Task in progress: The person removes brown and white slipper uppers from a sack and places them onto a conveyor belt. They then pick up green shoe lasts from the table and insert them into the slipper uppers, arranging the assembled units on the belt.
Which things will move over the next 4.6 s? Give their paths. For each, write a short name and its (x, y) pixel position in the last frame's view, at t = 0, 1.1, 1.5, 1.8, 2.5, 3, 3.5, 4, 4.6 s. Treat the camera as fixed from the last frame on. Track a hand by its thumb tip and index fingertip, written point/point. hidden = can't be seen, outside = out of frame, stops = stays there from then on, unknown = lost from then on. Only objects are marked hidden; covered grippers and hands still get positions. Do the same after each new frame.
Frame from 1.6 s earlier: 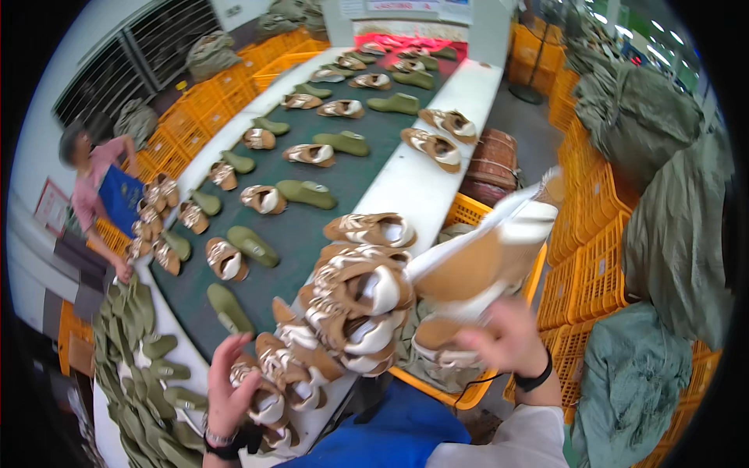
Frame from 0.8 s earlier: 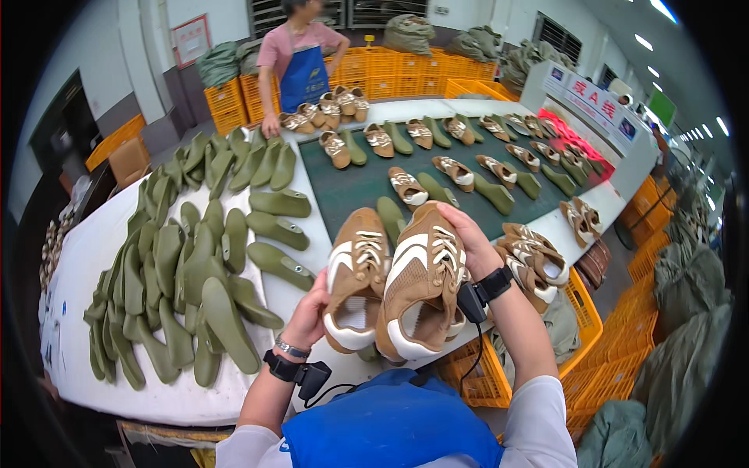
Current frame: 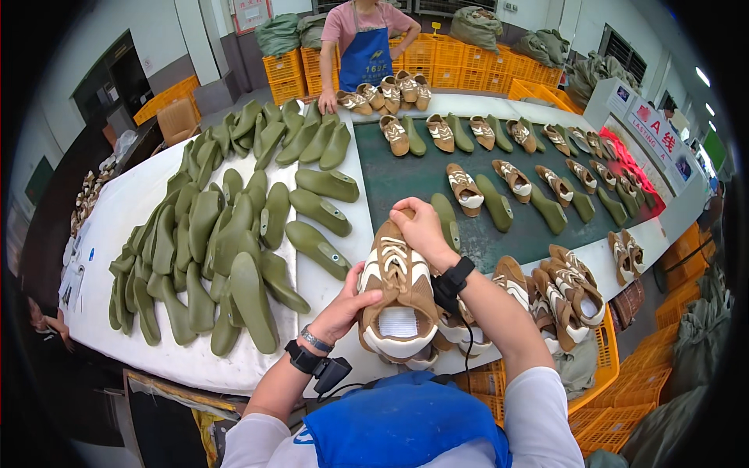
pair of brown and white uppers: (396, 292) (293, 116) (298, 128) stops
brown and white shoe upper: hidden (435, 290) (435, 290) (435, 290) (442, 298) (443, 245) (426, 184) stops
green shoe last: hidden (378, 309) (378, 309) (378, 309) (378, 309) (376, 303) (377, 306) (377, 306) (383, 230)
green shoe last: (317, 249) (317, 249) (316, 252) (314, 258) (318, 292) (321, 281) stops
left hand: (378, 290)/(367, 264) (316, 192)/(311, 186) (342, 263)/(334, 254) (319, 277)/(310, 259) (324, 319)/(316, 295) (393, 338)/(390, 325) (390, 336)/(387, 330) (385, 334)/(385, 323) (377, 248)/(369, 224)
right hand: (393, 213)/(396, 208) (480, 356)/(480, 348) (373, 318)/(365, 304) (378, 342)/(373, 330) (426, 359)/(427, 347) (448, 288)/(452, 276) (426, 223)/(430, 203) (450, 357)/(448, 340) (463, 371)/(466, 357)

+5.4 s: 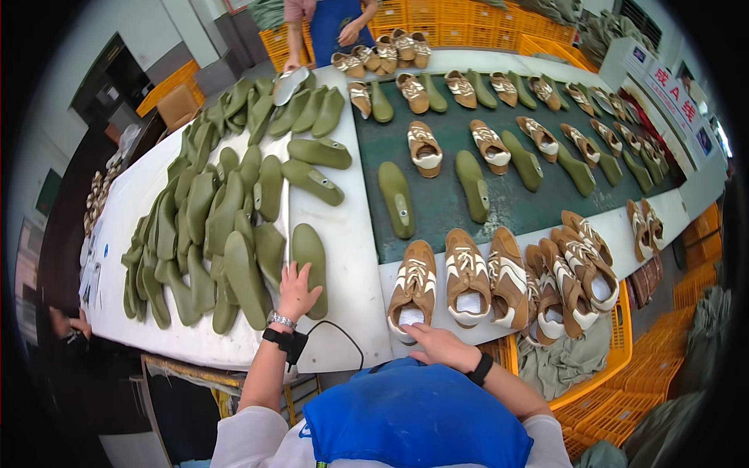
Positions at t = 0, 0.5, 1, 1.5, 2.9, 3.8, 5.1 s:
brown and white shoe upper: (412, 290) (417, 257) (414, 253) (411, 277) (373, 150) stops
green shoe last: (309, 267) (353, 287) hidden hidden (371, 277) (367, 269) (367, 269)
green shoe last: (245, 278) (245, 278) (245, 278) (245, 278) (245, 278) (255, 280) (356, 297)
green shoe last: hidden hidden hidden hidden (273, 258) (273, 258) (299, 296)
left hand: (318, 290)/(311, 264) (366, 297)/(357, 272) (384, 272)/(388, 262) (384, 285)/(385, 275) (398, 333)/(390, 303) (271, 302)/(244, 280) (279, 314)/(296, 309)
right hand: (411, 350)/(405, 330) (423, 323)/(437, 307) (410, 319)/(417, 307) (420, 320)/(430, 290) (397, 205)/(391, 192) (327, 315)/(319, 286) (317, 270)/(322, 244)

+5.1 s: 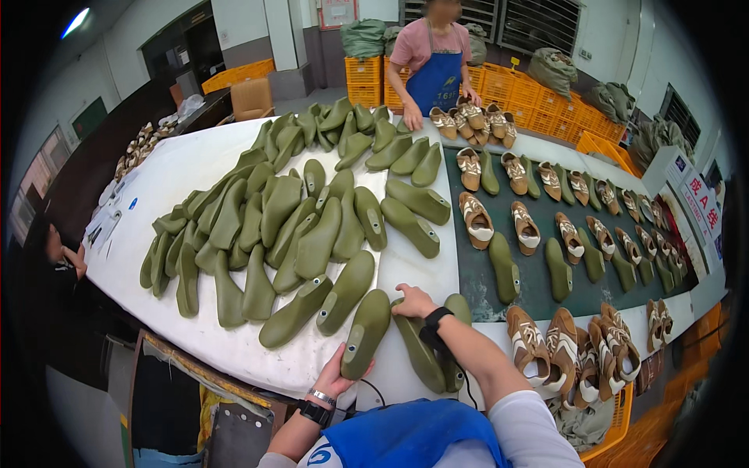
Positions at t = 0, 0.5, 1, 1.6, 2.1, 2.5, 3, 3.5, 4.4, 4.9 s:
green shoe last: (419, 345) (421, 322) stops
green shoe last: (366, 331) (382, 319) (397, 309) stops
green shoe last: (346, 291) (346, 291) (347, 289) (367, 308) stops
green shoe last: (295, 310) (295, 310) (295, 310) (293, 311) (331, 325) (326, 322) (338, 330) stops
green shoe last: (318, 238) (318, 238) (318, 238) (318, 238) (318, 238) (318, 238) (318, 238) (326, 248) (309, 328) (309, 328)
green shoe last: hidden (294, 256) (294, 256) (294, 256) (294, 256) (294, 256) (294, 256) (294, 256) (302, 255) (311, 256)
left hand: (341, 344)/(359, 343) (371, 336)/(365, 330) (381, 321)/(372, 294) (317, 291)/(308, 278) (340, 362)/(344, 356) (352, 361)/(355, 357) (345, 329)/(339, 299) (323, 257)/(315, 267) (294, 278)/(278, 282) (308, 272)/(310, 276)
right hand: (392, 312)/(398, 288) (418, 378)/(410, 369) (435, 348)/(453, 323) (435, 346)/(451, 328) (441, 343)/(452, 331) (441, 342)/(452, 330) (440, 347)/(451, 335) (435, 349)/(446, 340) (433, 350)/(444, 341) (428, 351)/(441, 342)

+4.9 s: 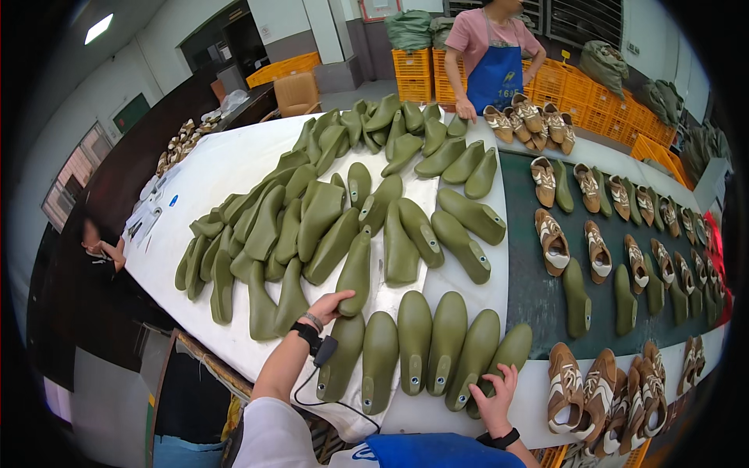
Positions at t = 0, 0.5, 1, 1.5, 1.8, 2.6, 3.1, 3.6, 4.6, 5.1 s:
green shoe last: (355, 271) (404, 177) (415, 186) stops
green shoe last: (399, 245) (399, 245) (395, 228) (399, 258) (397, 248) (406, 254) (428, 261) stops
green shoe last: (420, 232) (420, 232) (420, 232) (420, 232) (415, 225) (432, 242) (456, 257) stops
green shoe last: (460, 246) (460, 246) (460, 246) (460, 246) (460, 246) (459, 251) (485, 266) stops
green shoe last: (380, 202) (380, 202) (380, 202) (380, 202) (380, 202) (380, 202) (375, 199) (398, 251) (397, 261) (397, 261)
green shoe last: (331, 246) (331, 246) (331, 246) (331, 246) (331, 246) (331, 246) (331, 246) (331, 246) (347, 277) (348, 202)
left hand: (350, 291)/(352, 294) (387, 189)/(393, 192) (414, 269)/(393, 232) (411, 261)/(390, 237) (442, 246)/(427, 224) (435, 265)/(420, 241) (395, 219)/(383, 204) (387, 247)/(375, 253) (343, 290)/(342, 267) (348, 192)/(346, 190)
right hand: (471, 390)/(486, 381) (466, 393)/(481, 384) (464, 391)/(481, 382) (489, 335)/(496, 311) (486, 232)/(491, 223) (459, 269)/(469, 251) (471, 284)/(481, 267) stops

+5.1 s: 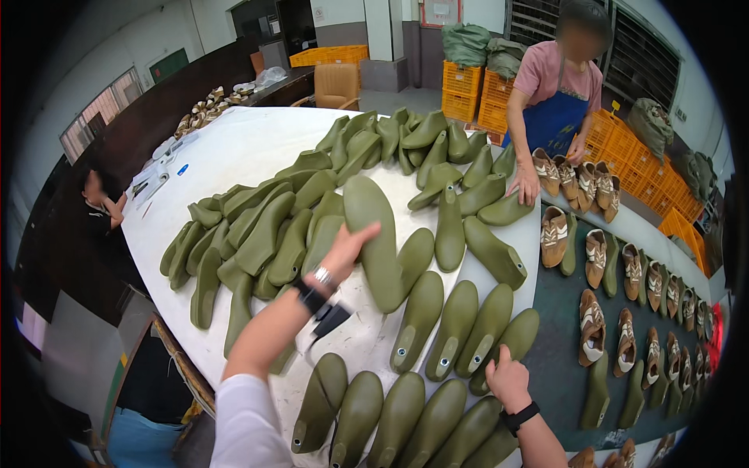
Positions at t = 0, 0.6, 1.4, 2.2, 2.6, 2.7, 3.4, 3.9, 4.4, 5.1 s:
green shoe last: (494, 448) (494, 448) (494, 448) (494, 448) (494, 448) (494, 448) (494, 448) (494, 448) (502, 463) (563, 420)
green shoe last: (373, 240) (458, 261) (458, 261) (458, 261) (458, 261) (458, 261) hidden hidden hidden hidden
green shoe last: (322, 243) (323, 251) (358, 311) (366, 324) stops
green shoe last: (351, 224) (351, 224) (351, 224) (351, 224) (345, 231) (338, 251) (328, 318) stops
green shoe last: (277, 324) (277, 324) (277, 324) (277, 324) (277, 324) (278, 323) (284, 315) (286, 375) (283, 394) (283, 394)
left hand: (376, 226)/(372, 219) (353, 245)/(343, 216) (332, 306)/(357, 292) (372, 269)/(347, 248) (355, 265)/(334, 240) (339, 284)/(326, 252) (297, 359)/(278, 316) (282, 400)/(285, 383) outside outside/(463, 451)
right hand: (492, 363)/(504, 347) (491, 363)/(504, 346) (492, 358)/(503, 343) (492, 360)/(504, 344) (491, 361)/(503, 346) (491, 360)/(503, 345) (494, 350)/(504, 336) (499, 370)/(522, 341) outside (574, 419)/(571, 414)

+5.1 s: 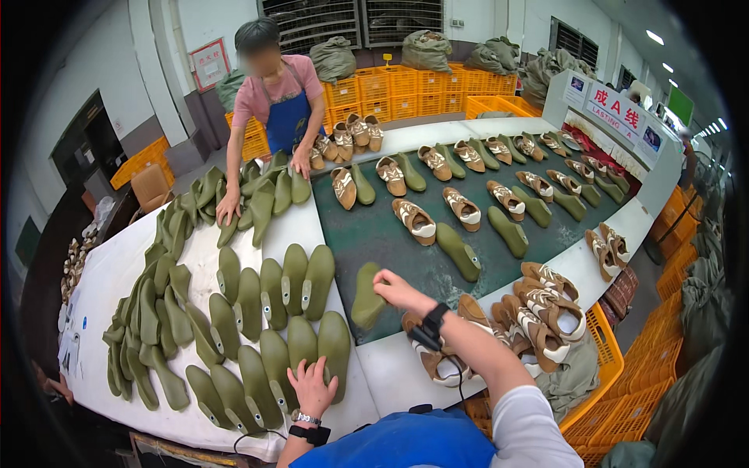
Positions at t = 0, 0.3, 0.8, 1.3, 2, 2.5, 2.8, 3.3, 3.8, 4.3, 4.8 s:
brown and white shoe upper: (439, 357) (439, 357) (433, 344) (360, 280) (360, 238) stops
green shoe last: (367, 295) (392, 265) (399, 271) stops
green shoe last: (172, 321) (172, 321) (172, 321) (172, 321) (172, 321) (172, 321) (172, 321) (177, 328) (180, 336) (220, 261) (237, 247)
left hand: (335, 380)/(323, 360) (331, 382)/(319, 361) (334, 381)/(322, 361) (337, 381)/(324, 362) (339, 379)/(324, 361) (327, 428)/(307, 412) (175, 405)/(161, 397) (186, 341)/(177, 343) (179, 341)/(183, 345) (210, 268)/(226, 270) (171, 338)/(156, 321)
right hand: (376, 289)/(376, 288) (401, 294)/(394, 287) (452, 383)/(453, 382) (375, 308)/(373, 302) (356, 303)/(351, 291) (303, 378)/(295, 361) (306, 376)/(301, 360) (327, 359)/(327, 355) (326, 360)/(324, 356) (320, 365)/(316, 360) (326, 363)/(323, 359)

